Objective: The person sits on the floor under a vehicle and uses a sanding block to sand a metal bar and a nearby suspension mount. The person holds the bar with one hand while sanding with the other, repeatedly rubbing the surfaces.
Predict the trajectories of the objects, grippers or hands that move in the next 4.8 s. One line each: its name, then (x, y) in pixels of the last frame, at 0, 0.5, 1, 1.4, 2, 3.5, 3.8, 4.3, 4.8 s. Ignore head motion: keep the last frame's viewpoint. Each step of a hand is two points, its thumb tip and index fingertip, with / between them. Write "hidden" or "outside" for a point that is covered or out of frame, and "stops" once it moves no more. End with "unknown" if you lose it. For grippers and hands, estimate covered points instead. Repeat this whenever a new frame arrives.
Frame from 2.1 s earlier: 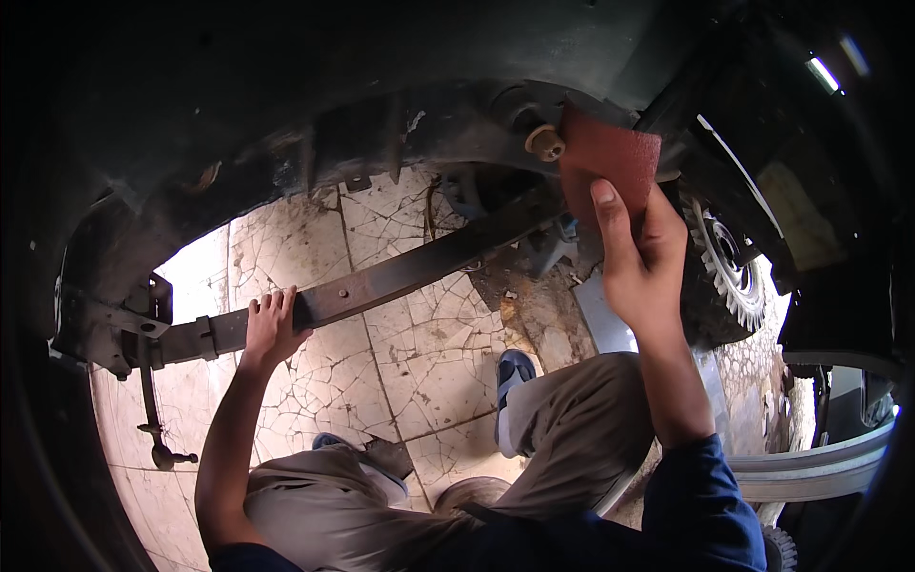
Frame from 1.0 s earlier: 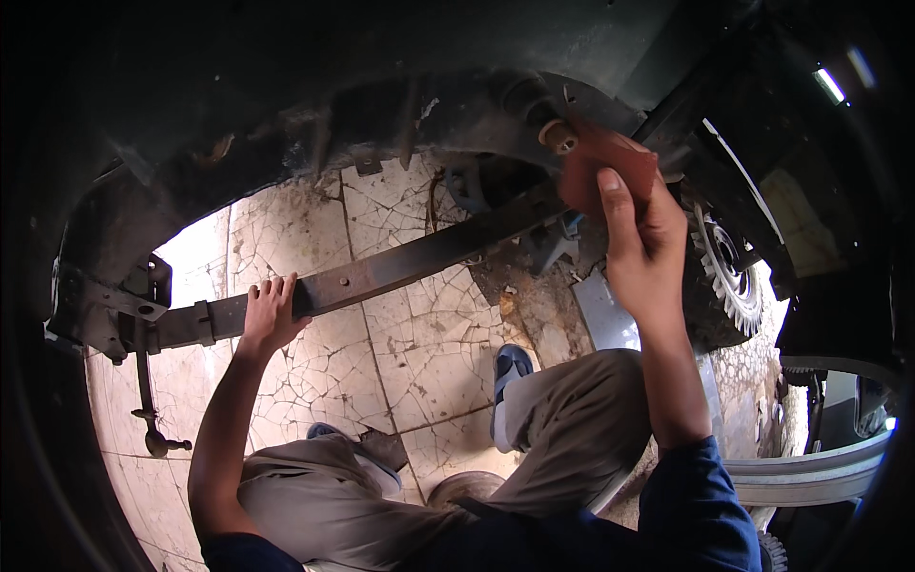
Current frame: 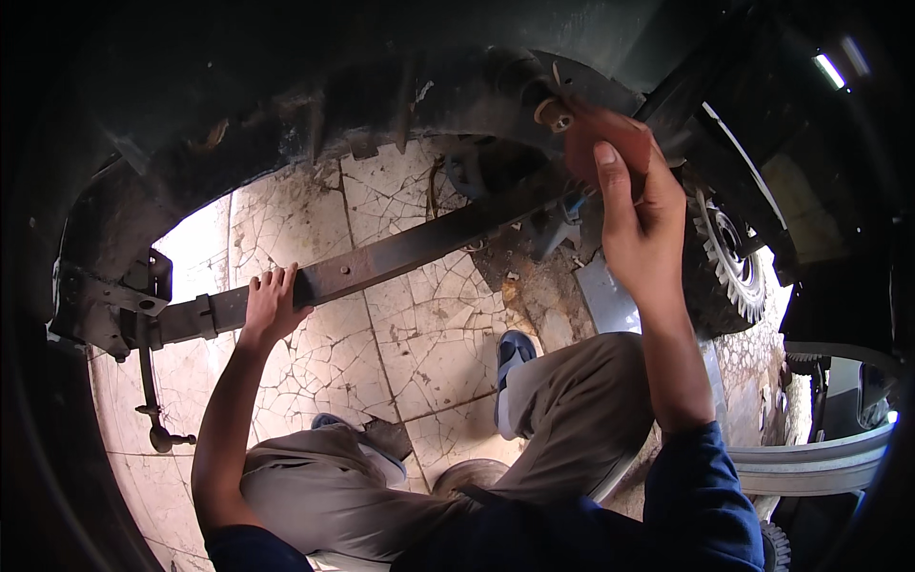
reddish-brown sandpaper sheet: (603, 140) (594, 150) (588, 146) (588, 148) (584, 152) (613, 159) (608, 145) (616, 141) (608, 147)
left hand: (306, 310)/(291, 262) (306, 310)/(291, 263) (307, 309)/(290, 262) (306, 308)/(291, 261) (305, 308)/(291, 260) (297, 309)/(288, 263) (301, 308)/(291, 262) (296, 309)/(285, 261) (372, 301)/(368, 267)
right hand: (606, 150)/(584, 117) (615, 165)/(588, 116) (611, 168)/(580, 115) (616, 148)/(583, 120) (605, 167)/(577, 114) (614, 146)/(598, 120) (634, 149)/(629, 114) (621, 142)/(611, 116) (617, 142)/(603, 110)

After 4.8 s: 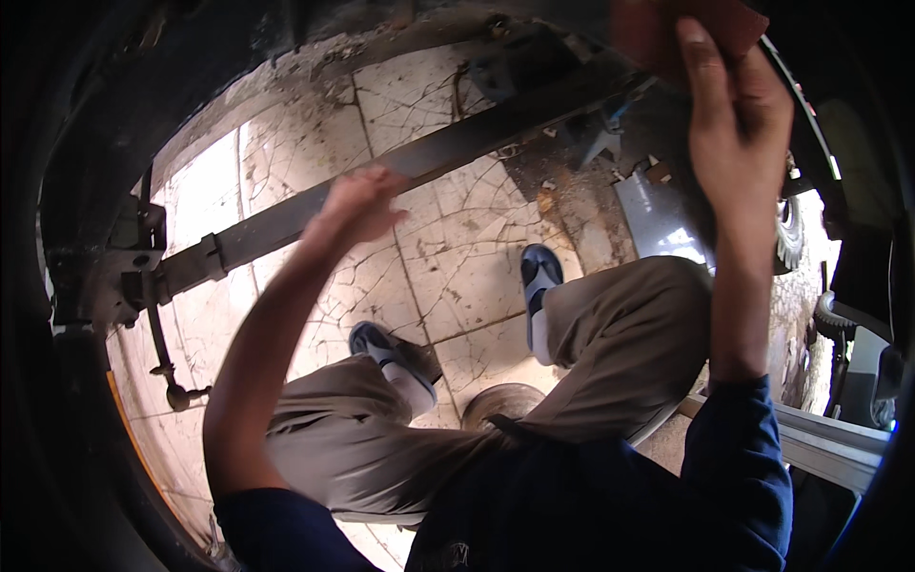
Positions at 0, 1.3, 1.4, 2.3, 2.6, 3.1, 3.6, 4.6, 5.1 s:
reddish-brown sandpaper sheet: (679, 29) (672, 25) (662, 31) (671, 27) (680, 23) (658, 30) (660, 22) (673, 16) (685, 8)
left hand: (395, 216)/(389, 179) (522, 241)/(520, 239) (522, 242)/(520, 241) (537, 262)/(536, 262) (527, 261)/(531, 259) (461, 250)/(463, 240) (363, 204)/(355, 166) (365, 216)/(357, 161) (365, 214)/(357, 159)
right hand: (690, 22)/outside (692, 55)/(665, 7) (691, 61)/(661, 11) (679, 50)/(669, 25) (692, 51)/(685, 23) (685, 46)/outside (670, 36)/outside (679, 31)/(657, 3) (680, 19)/outside

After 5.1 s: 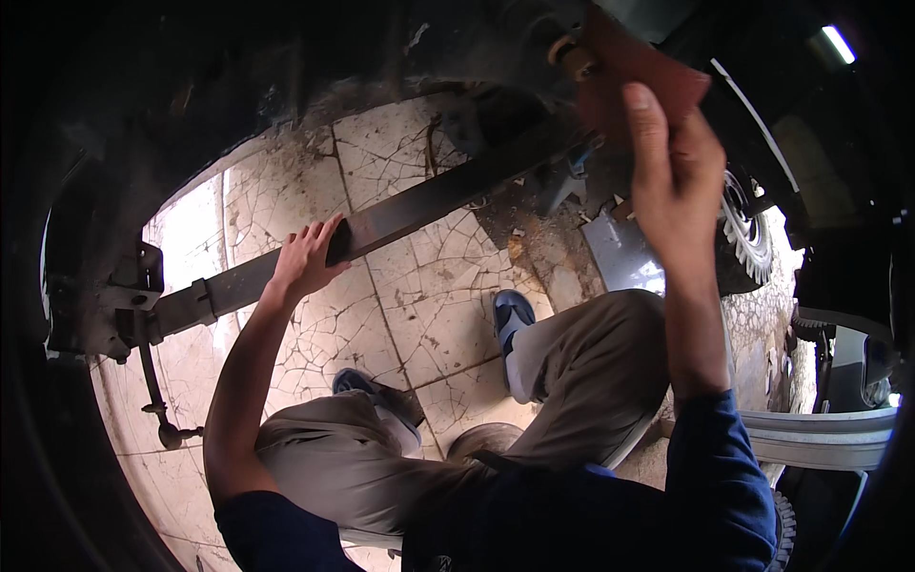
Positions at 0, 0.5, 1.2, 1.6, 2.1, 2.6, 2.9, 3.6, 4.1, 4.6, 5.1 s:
reddish-brown sandpaper sheet: (632, 76) (647, 86) (640, 79) (652, 77) (627, 82) (633, 85) (644, 89) (655, 89) (633, 80) (625, 85) (618, 89)
right hand: (626, 89)/(609, 66) (638, 94)/(619, 66) (631, 82)/(609, 60) (631, 94)/(618, 71) (635, 96)/(618, 74) (627, 100)/(612, 80) (630, 99)/(616, 80) (640, 101)/(624, 76) (638, 100)/(636, 76) (622, 101)/(621, 80) (625, 104)/(610, 79)

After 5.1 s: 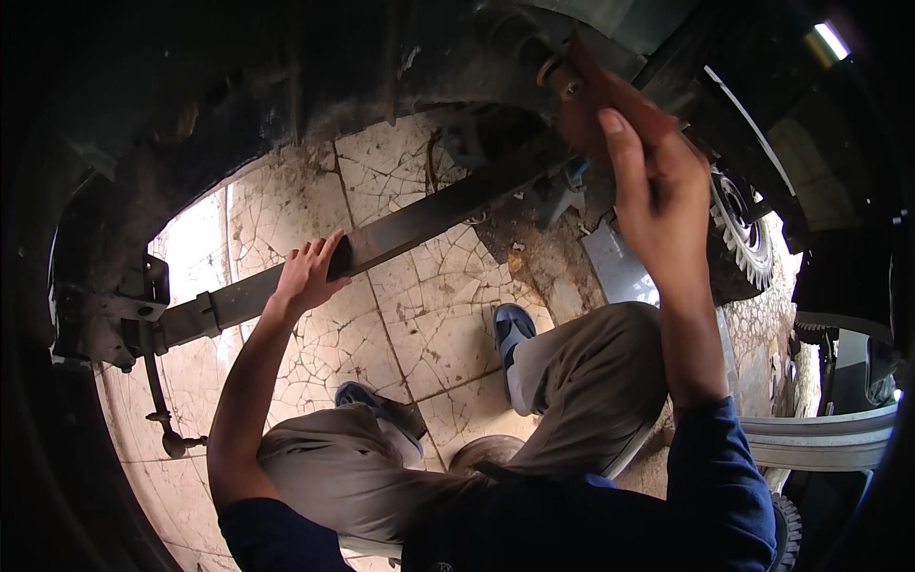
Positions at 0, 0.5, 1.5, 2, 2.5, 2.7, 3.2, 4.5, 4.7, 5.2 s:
reddish-brown sandpaper sheet: (606, 106) (608, 114) (599, 100) (557, 110) (554, 135) (545, 129) (557, 142) (625, 99) (630, 98) (621, 97)
right hand: (613, 120)/(598, 95) (614, 120)/(593, 97) (606, 128)/(587, 82) (606, 162)/(566, 86) (611, 170)/(556, 102) (605, 168)/(548, 107) (633, 182)/(555, 118) (632, 125)/(606, 86) (632, 128)/(606, 86) (624, 121)/(604, 81)

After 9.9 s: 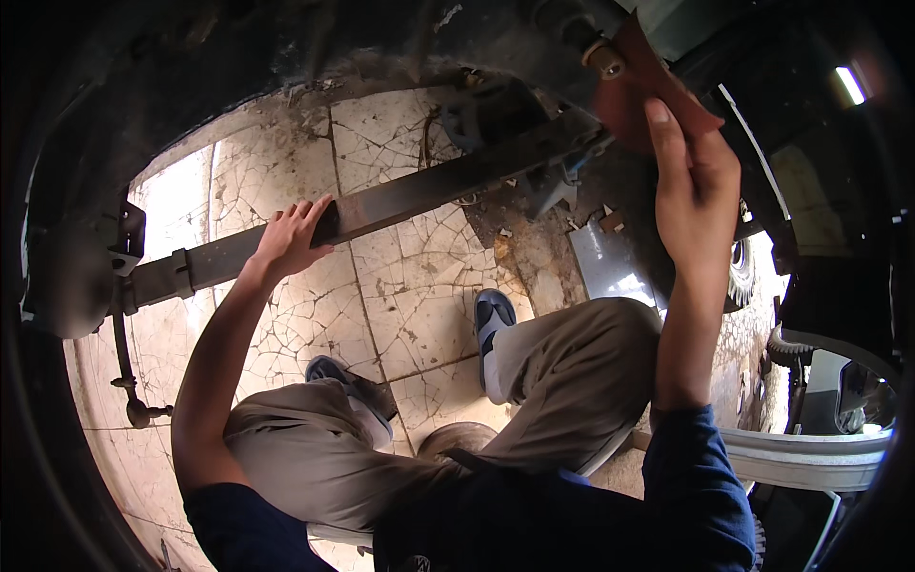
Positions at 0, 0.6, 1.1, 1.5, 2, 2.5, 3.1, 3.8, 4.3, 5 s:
reddish-brown sandpaper sheet: (650, 92) (654, 89) (639, 93) (686, 88) (356, 245) (287, 239) (258, 240) (353, 217) (389, 192) (371, 216)
left hand: (326, 249)/(326, 194) (326, 245)/(327, 190) (327, 248)/(328, 192) (329, 246)/(329, 190) (290, 238)/(276, 193) (215, 285)/(196, 228) (216, 283)/(201, 224) (217, 291)/(209, 212) (337, 244)/(348, 205) (317, 256)/(318, 229)
right hand: (658, 106)/(642, 66) (662, 105)/(649, 78) (648, 120)/(637, 102) (686, 115)/(677, 89) (394, 247)/(359, 243) (284, 259)/(267, 234) (245, 265)/(236, 236) (349, 242)/(342, 216) (384, 218)/(376, 192) (380, 229)/(369, 202)

